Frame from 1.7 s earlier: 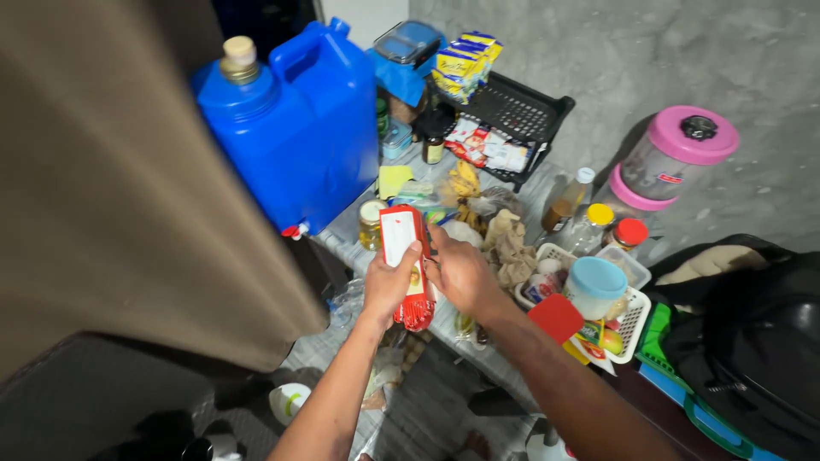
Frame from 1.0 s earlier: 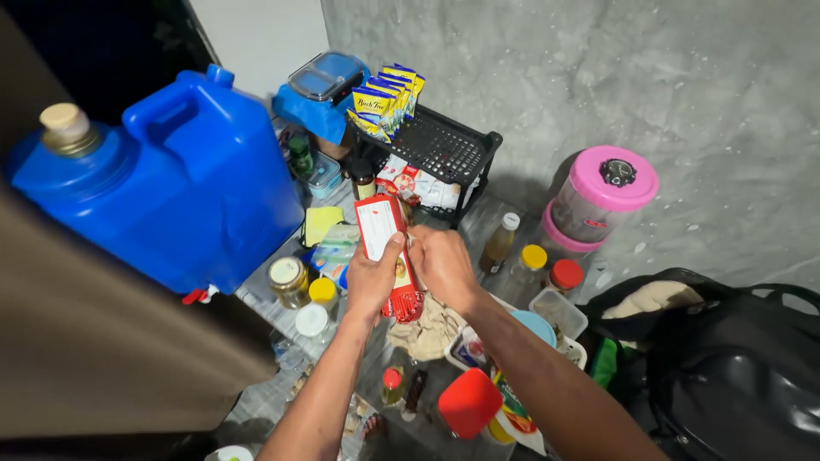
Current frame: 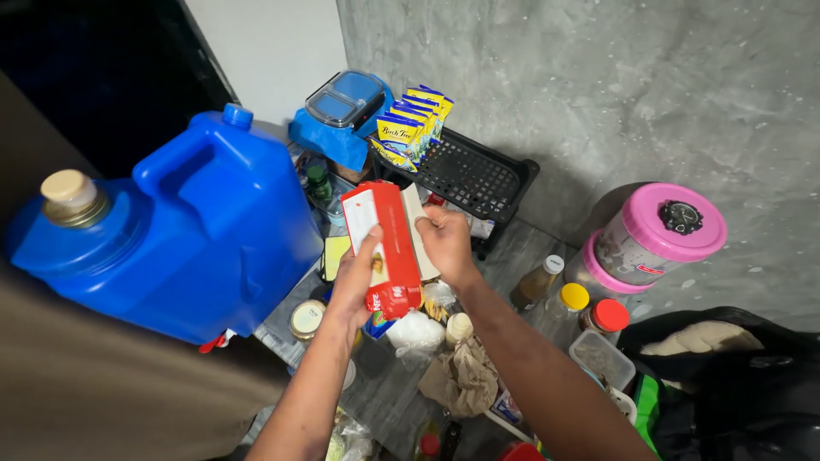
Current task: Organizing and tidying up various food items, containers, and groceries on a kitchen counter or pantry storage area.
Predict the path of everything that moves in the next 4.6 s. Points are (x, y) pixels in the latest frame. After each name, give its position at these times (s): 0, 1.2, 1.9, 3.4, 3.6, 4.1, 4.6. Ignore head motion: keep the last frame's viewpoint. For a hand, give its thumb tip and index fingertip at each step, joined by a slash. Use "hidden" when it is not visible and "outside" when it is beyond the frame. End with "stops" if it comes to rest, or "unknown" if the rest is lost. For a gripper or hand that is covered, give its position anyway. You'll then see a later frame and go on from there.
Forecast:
bundle of red Nescafe sachets: (393, 297) (418, 309) (410, 313) (405, 386) (422, 389) (479, 393) (407, 273)
red cardboard sleeve: (387, 237) (412, 260) (413, 270) (448, 400) (460, 427) (479, 431) (538, 292)
left hand: (376, 229)/(389, 229) (416, 277)/(422, 270) (413, 280)/(411, 274) (413, 413)/(433, 361) (422, 423)/(441, 351) (430, 454)/(446, 364) (417, 342)/(428, 311)
right hand: (416, 218)/(408, 216) (436, 318)/(430, 287) (426, 331)/(434, 322) (443, 386)/(412, 367) (431, 394)/(420, 381) (439, 319)/(444, 318) (594, 218)/(586, 240)

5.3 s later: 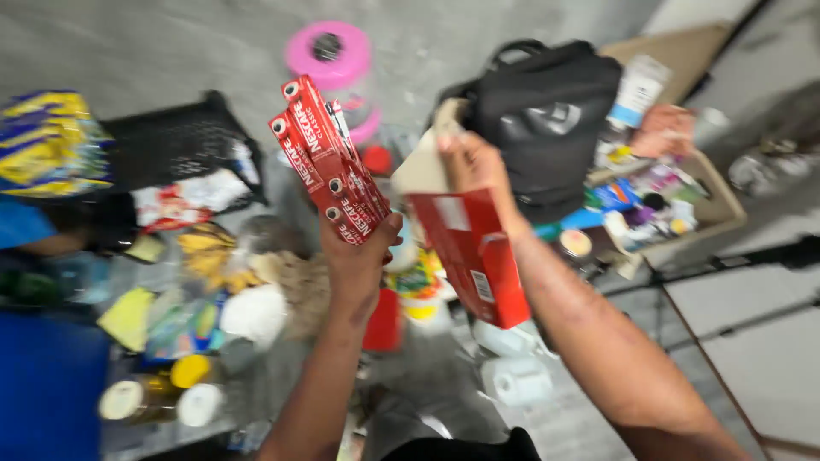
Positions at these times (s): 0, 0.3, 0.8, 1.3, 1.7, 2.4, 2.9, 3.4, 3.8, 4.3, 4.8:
bundle of red Nescafe sachets: (331, 164) (492, 209) (548, 276) (539, 283) (529, 284) (526, 288) (539, 294) (569, 335) (473, 344) (215, 337) (111, 214)
red cardboard sleeve: (466, 237) (661, 254) (651, 293) (586, 298) (588, 289) (576, 299) (571, 287) hidden hidden hidden hidden
left hand: (393, 217)/(364, 200) (564, 276)/(539, 246) (588, 311)/(570, 283) (565, 313)/(550, 290) (553, 311)/(537, 290) (549, 314)/(536, 293) (561, 322)/(545, 301) (595, 347)/(580, 330) (519, 396)/(502, 361) (214, 428)/(217, 391) (76, 273)/(94, 269)
right hand: (443, 144)/(435, 159) (681, 219)/(651, 215) (657, 312)/(669, 309) (610, 316)/(609, 296) (603, 314)/(598, 298) (598, 307)/(585, 297) (573, 284)/(581, 264) (582, 296)/(578, 284) (482, 352)/(483, 285) (138, 381)/(146, 333) (68, 222)/(74, 209)

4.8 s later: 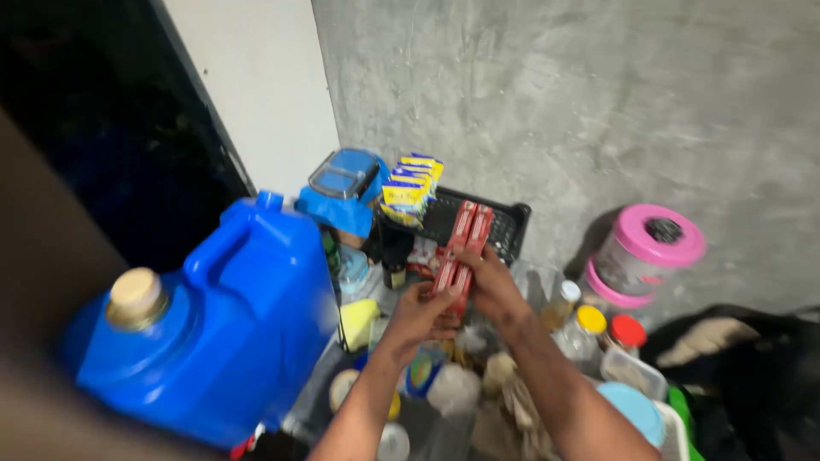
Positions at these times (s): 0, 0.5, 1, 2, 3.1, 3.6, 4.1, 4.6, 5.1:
bundle of red Nescafe sachets: (463, 254) (450, 200) (443, 204) (446, 195) stops
cream pump bottle: (500, 371) (500, 371) (500, 371) (500, 371) (500, 371) (500, 371) (501, 371) (507, 371) outside
left hand: (452, 290)/(445, 289) (433, 273)/(431, 276) (404, 291)/(403, 288) (383, 395)/(380, 383) outside/(458, 445) outside outside outside/(445, 428) outside
right hand: (460, 250)/(460, 241) (443, 173)/(446, 177) (453, 179)/(458, 178) (437, 379)/(438, 363) (627, 445)/(633, 441) outside/(578, 454) (501, 391)/(493, 368) (527, 448)/(528, 416) outside

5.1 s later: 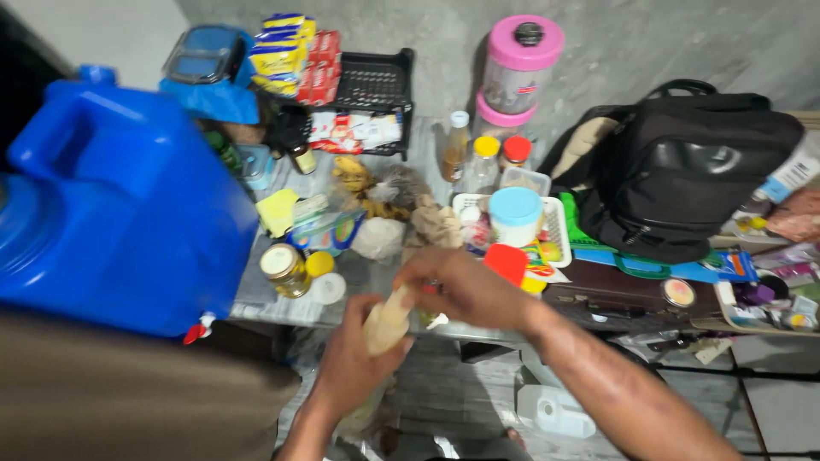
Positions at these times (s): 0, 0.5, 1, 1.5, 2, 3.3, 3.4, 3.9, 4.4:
cream pump bottle: (387, 323) (653, 365) outside (796, 367) (744, 356) hidden hidden hidden hidden
square jar with red lid: (504, 266) (504, 266) (504, 266) (504, 266) (504, 266) (504, 266) (504, 266) (504, 266) (563, 286)
left hand: (408, 338)/(379, 298) (632, 387)/(606, 334) (802, 395)/(802, 361) (776, 377)/(789, 352) (734, 357)/(730, 347) (783, 413)/(770, 399) (783, 412)/(768, 399) (630, 364)/(613, 346) (601, 313)/(554, 287)
right hand: (405, 297)/(398, 285) (743, 363)/(722, 353) outside (819, 381)/outside (748, 356)/(749, 353) unknown

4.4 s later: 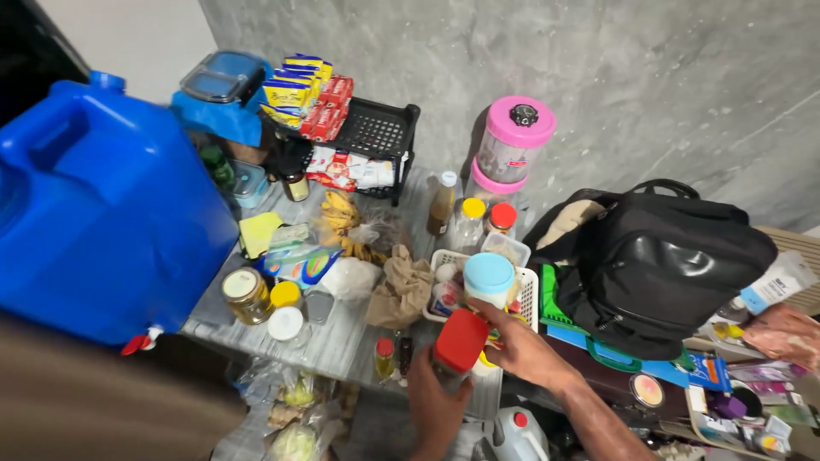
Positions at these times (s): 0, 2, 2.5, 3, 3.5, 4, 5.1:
square jar with red lid: (457, 348) hidden hidden (436, 229) (528, 129) (503, 154) (482, 159)
stacked pink-lidded containers: (510, 146) (483, 139) (451, 134) (441, 127) stops
right hand: (490, 353)/(467, 297) (502, 165)/(494, 172) (474, 160)/(465, 165) (537, 181)/(496, 145) (539, 141)/(533, 115) (505, 158)/(514, 134) (484, 160)/(487, 143)

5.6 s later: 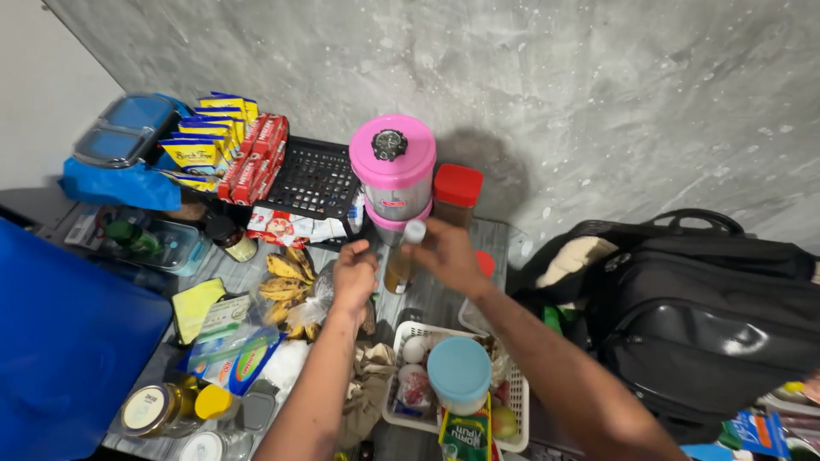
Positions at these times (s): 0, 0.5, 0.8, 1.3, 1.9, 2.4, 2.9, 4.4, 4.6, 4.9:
sauce bottle with white cap: (402, 257) (508, 207) (502, 210) (489, 192) stops
small round jar with red lid: (483, 265) (483, 265) (483, 265) (483, 271) (484, 248) (470, 249) (470, 249) (470, 249) (470, 249) hidden
clear bag of dark grains: (320, 295) (320, 295) (320, 295) (320, 295) (320, 295) (313, 310) (314, 317) (241, 184) (237, 185) (270, 194)
clear bag of white powder: (284, 365) (284, 365) (284, 365) (284, 365) (284, 365) (284, 365) (284, 365) (306, 359) (305, 363) (305, 368)
left hand: (374, 266)/(371, 246) (434, 268)/(419, 252) (459, 286)/(438, 254) (454, 281)/(428, 257) (449, 306)/(423, 277) (307, 427)/(292, 405) outside (304, 386)/(305, 382) (302, 384)/(302, 376) (299, 371)/(300, 355)
right hand: (404, 251)/(407, 231) (504, 192)/(517, 179) (503, 196)/(513, 187) (482, 258)/(497, 227) (473, 254)/(486, 228) (303, 319)/(307, 295) (327, 300)/(323, 287) (261, 144)/(249, 146) (262, 144)/(251, 146) (298, 164)/(279, 165)

